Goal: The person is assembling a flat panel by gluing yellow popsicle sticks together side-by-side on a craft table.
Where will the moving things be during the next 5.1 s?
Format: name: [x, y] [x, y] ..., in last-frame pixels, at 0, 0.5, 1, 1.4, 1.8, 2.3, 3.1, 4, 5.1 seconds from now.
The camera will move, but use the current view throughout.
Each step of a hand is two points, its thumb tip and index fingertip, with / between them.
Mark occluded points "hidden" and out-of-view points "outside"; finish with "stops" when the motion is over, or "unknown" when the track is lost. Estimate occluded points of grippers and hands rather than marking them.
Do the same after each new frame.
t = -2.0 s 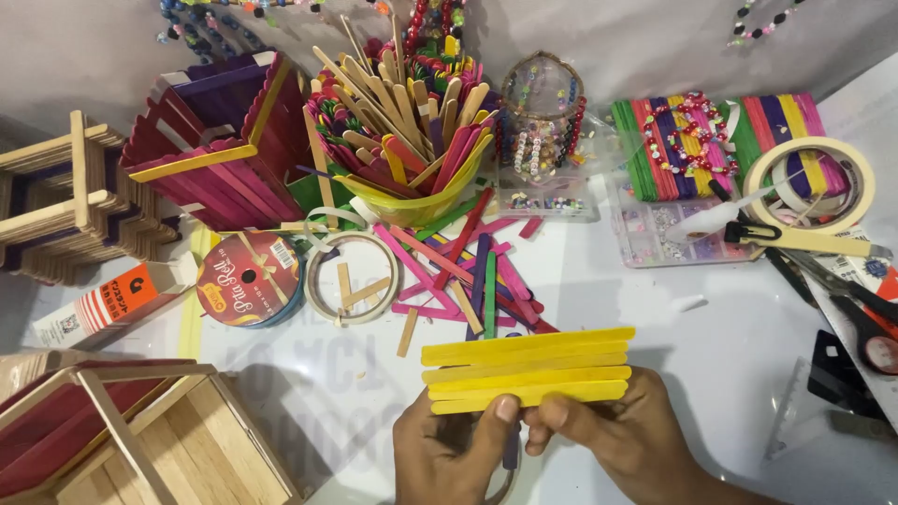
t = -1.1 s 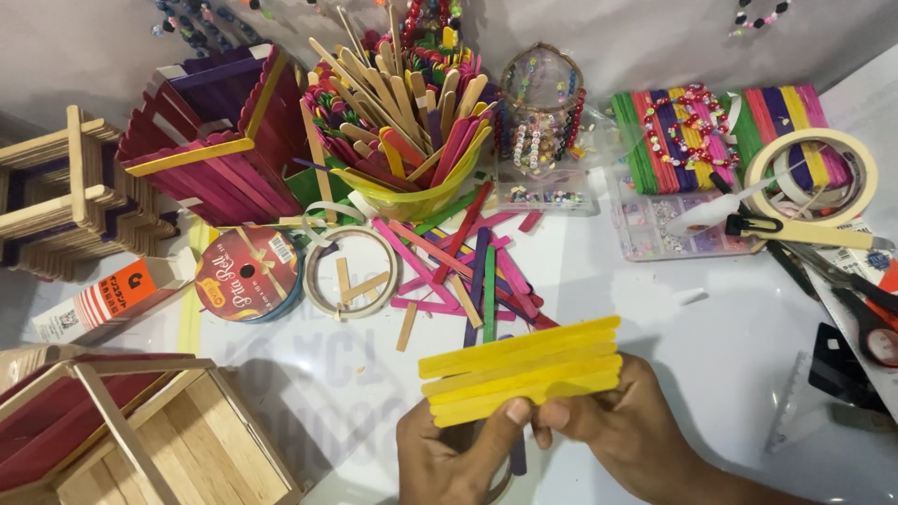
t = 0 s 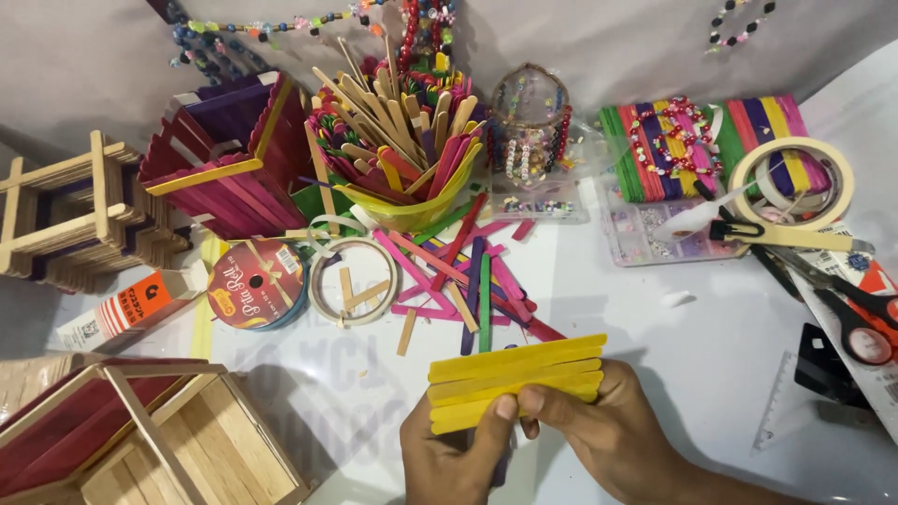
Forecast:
yellow popsicle stick panel: [516, 383] [522, 378] [534, 391] [548, 411] [553, 402] [545, 403] [536, 404] [523, 399] [550, 391]
left hand: [511, 397]/[512, 381] [519, 387]/[518, 387] [536, 399]/[528, 408] [536, 402]/[517, 423] [549, 416]/[534, 420] [543, 414]/[556, 417] [528, 399]/[508, 421] [519, 386]/[505, 403] [541, 406]/[519, 431]
right hand: [525, 393]/[509, 391] [566, 377]/[539, 332] [543, 389]/[543, 403] [546, 402]/[584, 415] [554, 393]/[559, 407] [549, 413]/[547, 407] [546, 425]/[554, 411] [534, 426]/[526, 386] [551, 398]/[548, 384]

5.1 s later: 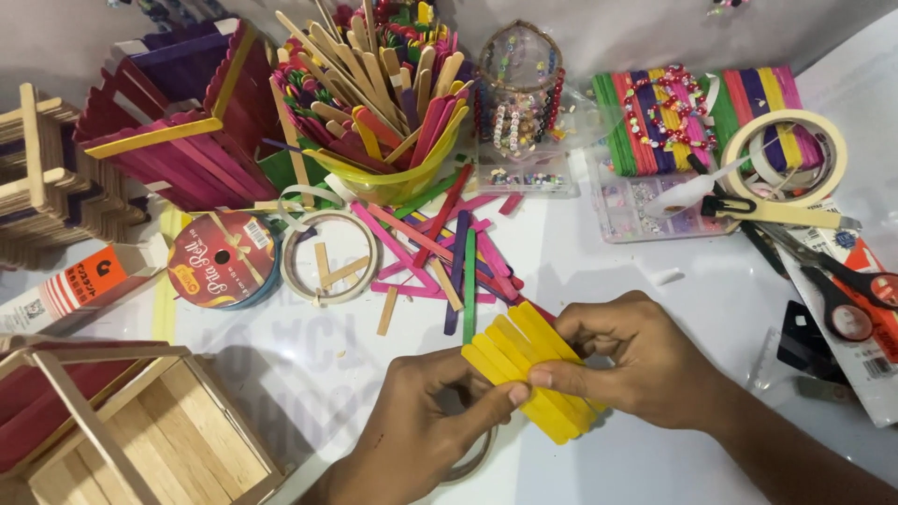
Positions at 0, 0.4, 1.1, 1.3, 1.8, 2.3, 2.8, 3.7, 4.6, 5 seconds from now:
yellow popsicle stick panel: [535, 372] [526, 342] [506, 336] [497, 326] [487, 306] [435, 258] [472, 281] [476, 300] [473, 303] [470, 304]
dark yellow popsicle stick: [370, 144] [370, 144] [358, 130] [356, 124] [373, 28] [501, 294] [494, 337] [476, 343] [473, 345] [468, 345]
left hand: [525, 387]/[502, 413] [502, 362]/[505, 355] [486, 359]/[493, 375] [479, 349]/[487, 391] [473, 335]/[486, 348] [429, 315]/[437, 354] [452, 345]/[478, 347] [457, 358]/[474, 376] [463, 355]/[475, 386] [461, 352]/[480, 361]
right hand: [535, 378]/[532, 363] [556, 253]/[532, 194] [360, 93]/[342, 87] [359, 93]/[333, 84] outside [596, 296]/[595, 266] [571, 337]/[601, 311] [556, 342]/[578, 289] [549, 347]/[569, 305] [541, 350]/[555, 309]

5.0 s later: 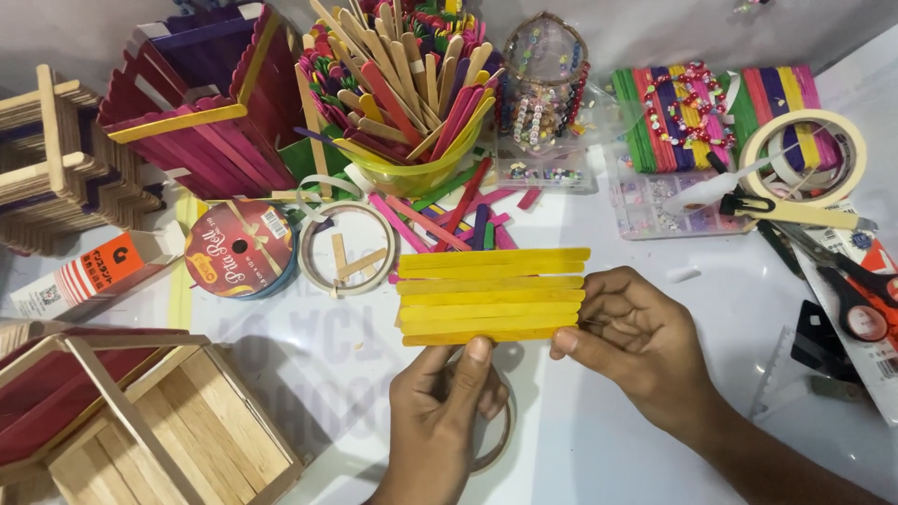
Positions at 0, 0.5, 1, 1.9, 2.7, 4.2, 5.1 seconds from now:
yellow popsicle stick panel: [491, 296] [518, 304] [516, 309] [522, 327] [515, 327] [503, 319] [504, 321]
dark yellow popsicle stick: [488, 337] [505, 349] [503, 352] [502, 369] [496, 368] stops
left hand: [483, 344]/[501, 353] [501, 355]/[505, 362] [500, 356]/[502, 363] [502, 363]/[503, 376] [495, 363]/[492, 365] [491, 355]/[483, 377] [495, 358]/[486, 372]
right hand: [561, 343]/[575, 302] [547, 359]/[545, 304] [542, 366]/[541, 320] [525, 382]/[528, 394] [529, 390]/[514, 363] [538, 380]/[532, 376] [543, 375]/[525, 353]

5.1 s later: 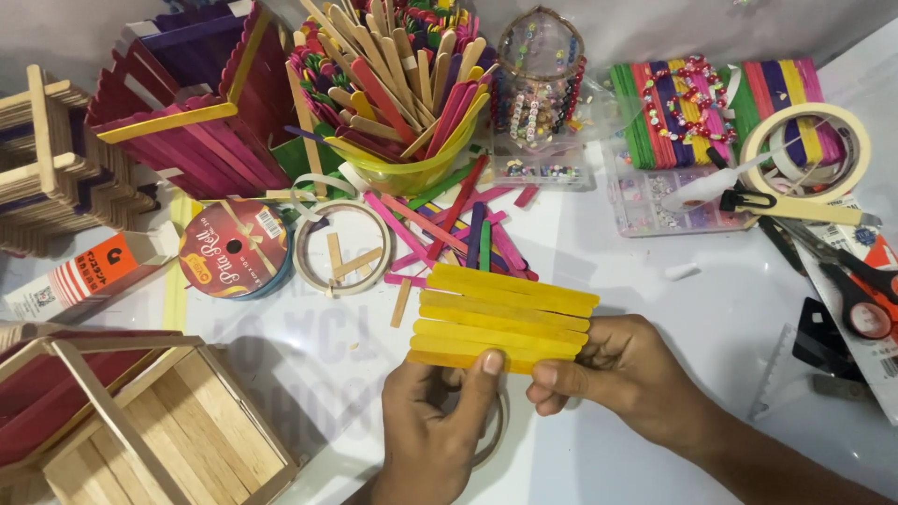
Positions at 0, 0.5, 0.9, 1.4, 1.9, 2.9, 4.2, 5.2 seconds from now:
yellow popsicle stick panel: [501, 321] [493, 315] [493, 314] [484, 308] [451, 285] [433, 257] [458, 289] [469, 298]
dark yellow popsicle stick: [490, 365] [481, 359] [483, 358] [475, 351] [448, 327] [442, 301] [454, 331] [464, 334]
yellow popsicle stick: hidden hidden hidden hidden hidden [600, 77] [465, 354] [465, 347]
left hand: [491, 359]/[483, 373] [482, 353]/[471, 377] [485, 350]/[476, 375] [478, 343]/[473, 349] [437, 318]/[445, 324] [432, 307]/[446, 331] [457, 364]/[473, 356] [458, 359]/[478, 401]
right hand: [541, 375]/[523, 353] [547, 373]/[528, 350] [548, 371]/[531, 348] [553, 358]/[545, 353] [527, 128]/[525, 114] [732, 34]/[748, 27] [538, 353]/[552, 311] [543, 349]/[548, 325]

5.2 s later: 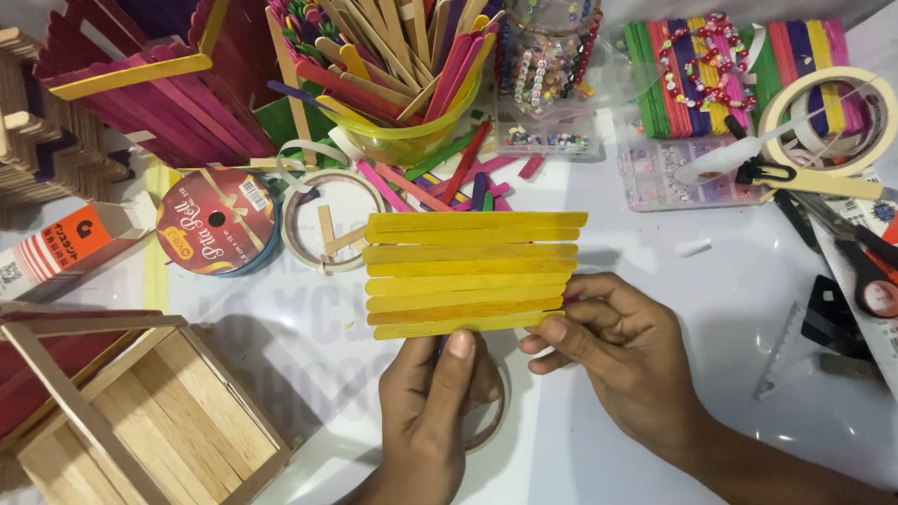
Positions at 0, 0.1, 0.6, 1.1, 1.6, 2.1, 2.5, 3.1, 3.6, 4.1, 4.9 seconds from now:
yellow popsicle stick panel: [471, 274] [469, 273] [473, 274] [474, 274] [490, 275] [497, 275] [493, 281] [494, 282] [494, 285] [518, 302] [557, 294]
dark yellow popsicle stick: [466, 311] [465, 311] [467, 312] [465, 313] [477, 316] [484, 316] [481, 323] [483, 324] [484, 326] [502, 341] [539, 337]
yellow popsicle stick: [467, 325] [465, 325] [465, 326] [463, 327] [476, 328] [483, 330] [481, 335] [482, 337] [483, 339] [499, 354] [536, 349]
left hand: [460, 338]/[481, 381] [460, 338]/[481, 378] [459, 335]/[476, 388] [455, 330]/[472, 388] [463, 329]/[475, 393] [472, 335]/[478, 395] [471, 339]/[474, 407] [475, 342]/[475, 405] [476, 344]/[473, 408] [486, 353]/[505, 399] [528, 356]/[525, 333]
right hand: [548, 327]/[553, 302] [543, 329]/[545, 297] [546, 328]/[543, 307] [540, 329]/[536, 321] [522, 360]/[512, 343] [527, 347]/[517, 371] [528, 348]/[516, 369] [528, 348]/[517, 370] [530, 351]/[515, 368] [518, 361]/[500, 356] [542, 355]/[537, 342]

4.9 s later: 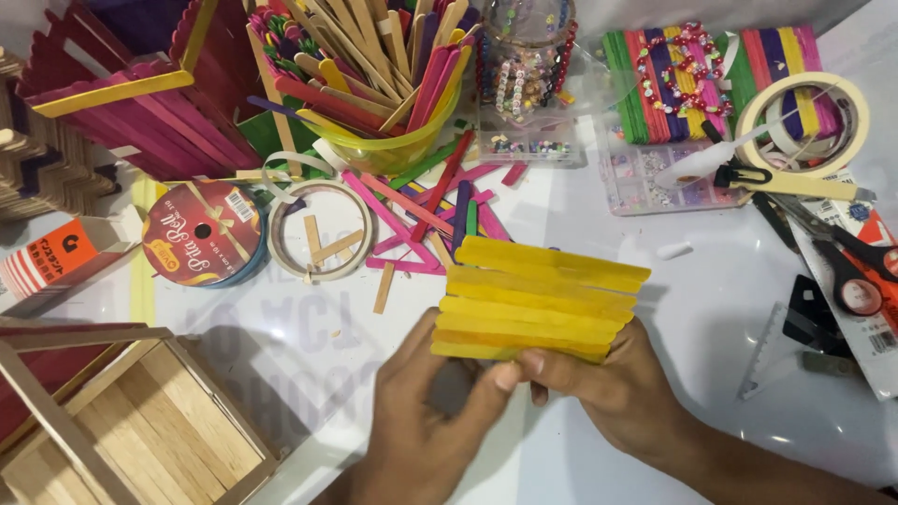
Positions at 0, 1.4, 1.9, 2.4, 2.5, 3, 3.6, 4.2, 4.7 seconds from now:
yellow popsicle stick panel: [537, 300] [482, 293] [447, 258] [415, 269] [408, 267] [424, 250] [511, 204] [488, 178] [488, 199]
dark yellow popsicle stick: [521, 344] [475, 328] [446, 293] [418, 302] [412, 300] [427, 285] [513, 242] [486, 217] [485, 234]
yellow popsicle stick: [518, 355] [473, 340] [447, 307] [421, 316] [414, 313] [421, 300] [515, 257] [487, 233] [486, 248]
yellow popsicle stick: [331, 128] [331, 128] [321, 123] [342, 138] [346, 123] [516, 269] [575, 294] [505, 287] [530, 303]
left hand: [507, 363]/[506, 340] [475, 331]/[481, 328] [432, 293]/[441, 319] [406, 304]/[432, 348] [401, 301]/[431, 350] [411, 296]/[446, 327] [499, 249]/[526, 279] [468, 226]/[489, 274] [450, 248]/[489, 274]
right hand: [525, 361]/[521, 348] [631, 286]/[599, 261] [292, 113]/[285, 99] [317, 96]/[328, 86] [300, 62]/[315, 64] [631, 204]/[645, 175] [672, 278]/[674, 267] [565, 294]/[561, 276] [589, 291]/[581, 292]

